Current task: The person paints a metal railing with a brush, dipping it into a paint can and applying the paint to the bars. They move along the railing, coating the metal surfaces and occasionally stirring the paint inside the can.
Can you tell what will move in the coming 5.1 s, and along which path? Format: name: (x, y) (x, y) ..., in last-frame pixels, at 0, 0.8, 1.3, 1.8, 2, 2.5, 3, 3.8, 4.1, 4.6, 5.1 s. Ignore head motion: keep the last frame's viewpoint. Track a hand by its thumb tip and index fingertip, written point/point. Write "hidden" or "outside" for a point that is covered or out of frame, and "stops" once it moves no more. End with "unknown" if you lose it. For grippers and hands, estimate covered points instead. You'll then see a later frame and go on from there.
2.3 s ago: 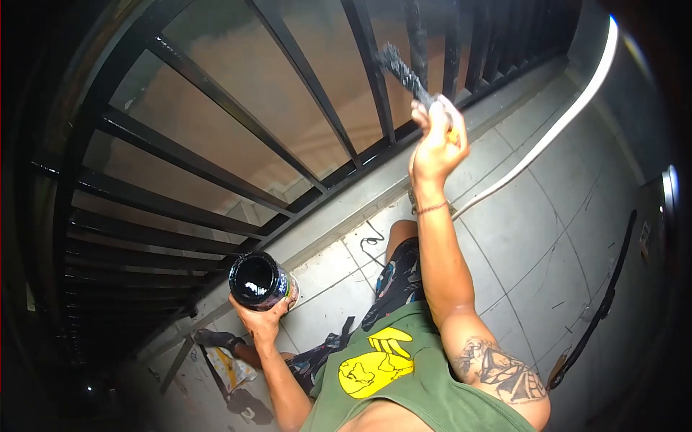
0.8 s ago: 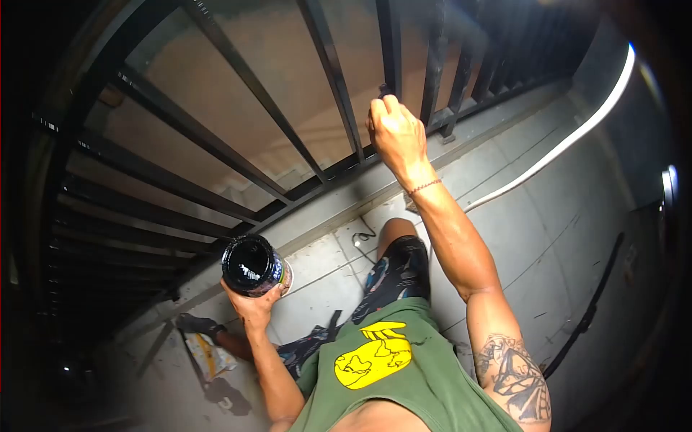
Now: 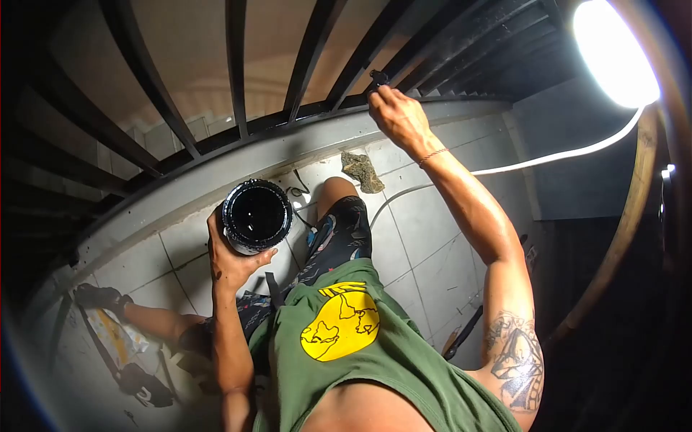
open can of black paint: (256, 217) (272, 230) (269, 233) (259, 227) (265, 225) (275, 221) (279, 210) (279, 209) (274, 212) (273, 211) (263, 206)
paintbrush with orange-tipped handle: (378, 84) (361, 112) (371, 93) (397, 108) (391, 122) (390, 120) (400, 118) (396, 119) (396, 124) (411, 122) (326, 148)
left hand: (273, 250)/(226, 206) (287, 262)/(245, 217) (285, 263)/(242, 218) (279, 257)/(233, 216) (286, 257)/(239, 213) (299, 254)/(248, 208) (305, 245)/(253, 198) (307, 245)/(252, 197) (304, 247)/(247, 200) (303, 245)/(246, 199) (296, 240)/(233, 197)
right hand: (374, 106)/(376, 103) (357, 127)/(358, 124) (363, 113)/(362, 108) (396, 111)/(400, 104) (404, 125)/(400, 128) (402, 122)/(398, 123) (411, 120)/(407, 120) (409, 122)/(401, 123) (405, 128)/(399, 127) (421, 124)/(414, 122) (323, 159)/(328, 148)

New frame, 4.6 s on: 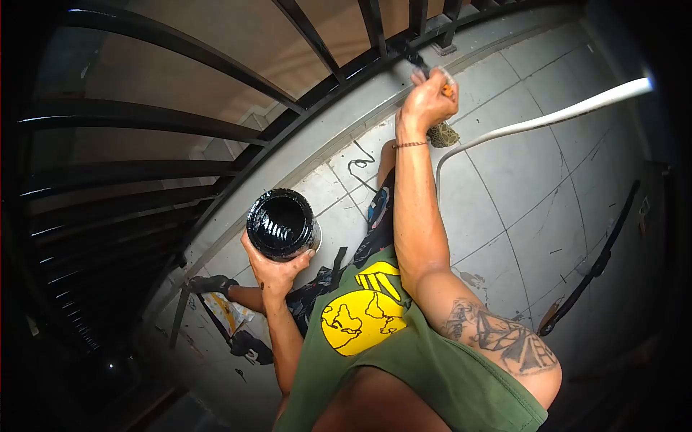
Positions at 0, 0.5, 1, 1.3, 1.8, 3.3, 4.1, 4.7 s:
open can of black paint: (282, 226) (271, 223) (267, 225) (266, 225) (275, 221) (273, 224) (269, 226) hidden
paintbrush with orange-tipped handle: (426, 70) (340, 133) (392, 92) (387, 58) (375, 81) (375, 53) (371, 96) (361, 95)
left hand: (314, 252)/(258, 220) (304, 249)/(249, 221) (298, 248)/(244, 220) (298, 248)/(242, 221) (306, 245)/(249, 216) (304, 249)/(252, 219) (302, 250)/(245, 222) unknown
right hand: (440, 68)/(432, 68) (342, 145)/(342, 133) (397, 100)/(403, 93) (388, 55)/(395, 50) (375, 83)/(381, 75) (391, 43)/(387, 51) (382, 97)/(383, 95) (365, 93)/(361, 93)

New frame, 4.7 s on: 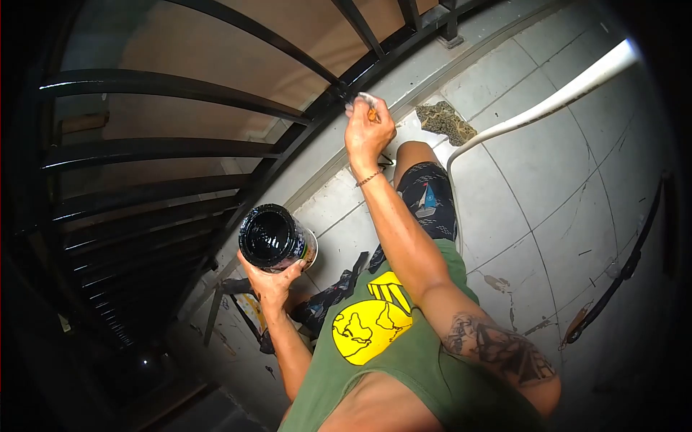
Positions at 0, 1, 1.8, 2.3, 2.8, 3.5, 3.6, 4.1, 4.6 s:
paintbrush with orange-tipped handle: (358, 102) (349, 94) (105, 23) (283, 83) hidden hidden hidden hidden (362, 19)
right hand: (361, 100)/(358, 99) (366, 112)/(354, 101) (185, 34)/(111, 45) (326, 112)/(302, 103) unknown

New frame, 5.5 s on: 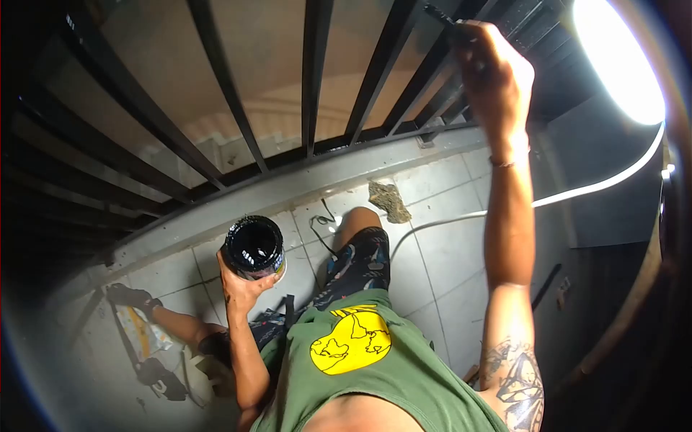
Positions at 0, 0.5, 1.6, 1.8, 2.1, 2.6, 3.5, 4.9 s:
open can of black paint: (254, 248) (265, 256) (261, 259) (261, 257) (262, 256) (269, 249) (270, 253) (265, 255)
paintbrush with orange-tipped handle: (450, 24) (429, 18) (468, 45) (416, 107) (439, 118) (495, 64) (525, 7) (524, 17)
left hand: (278, 276)/(236, 243) (282, 286)/(247, 251) (284, 288)/(242, 252) (286, 286)/(241, 251) (286, 286)/(242, 248) (295, 282)/(251, 240) (286, 285)/(254, 243) (281, 287)/(249, 247)
right hand: (458, 42)/(460, 25) outside (501, 79)/(495, 73) (437, 116)/(436, 115) (461, 137)/(459, 136) (488, 67)/(498, 60) (520, 18)/(518, 2) (518, 43)/(510, 20)

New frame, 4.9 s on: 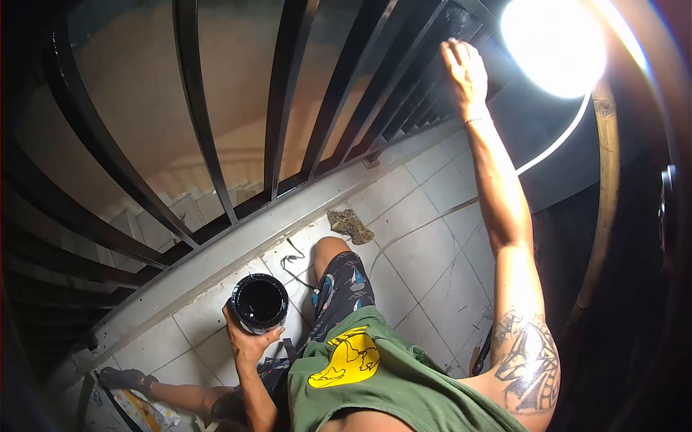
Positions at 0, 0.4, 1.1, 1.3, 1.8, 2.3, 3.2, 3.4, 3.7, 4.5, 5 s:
paintbrush with orange-tipped handle: (454, 36) (450, 44) (408, 89) (443, 60) (381, 125) (406, 102) (375, 124) (404, 110) (376, 139) (363, 155) (364, 147)
right hand: (449, 60)/(442, 41) (440, 70)/(436, 52) (409, 102)/(406, 86) (443, 61)/(442, 49) (382, 140)/(378, 128) (400, 123)/(397, 111) (375, 133)/(372, 125) (404, 108)/(403, 95) (375, 157)/(372, 146) (363, 168)/(362, 157) (365, 159)/(362, 148)

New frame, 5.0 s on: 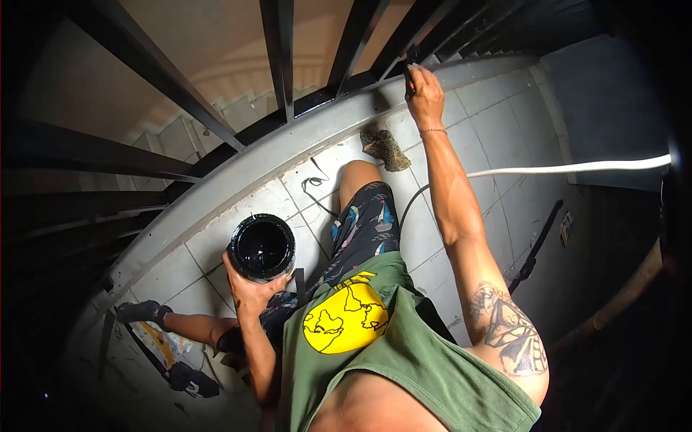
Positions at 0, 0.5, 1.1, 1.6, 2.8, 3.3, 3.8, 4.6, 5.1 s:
open can of black paint: (262, 248) (265, 246) (270, 245) (279, 243) (282, 242) (279, 243) (281, 242) (283, 240) (292, 238)
paintbrush with orange-tipped handle: (411, 65) (408, 75) (421, 68) (410, 69) (404, 65) (415, 70) (407, 63) (404, 68) (436, 80)
left hand: (289, 276)/(243, 243) (291, 274)/(246, 244) (297, 275)/(248, 239) (305, 273)/(257, 234) (305, 278)/(257, 237) (305, 274)/(253, 234) (306, 276)/(255, 231) (309, 275)/(257, 230) (314, 271)/(266, 224)
right hand: (411, 79)/(409, 65) (405, 92)/(406, 82) (418, 74)/(426, 68) (407, 73)/(413, 65) (403, 79)/(405, 65) (410, 68)/(414, 61) (401, 65)/(408, 61) (399, 69)/(403, 63) (440, 80)/(442, 82)

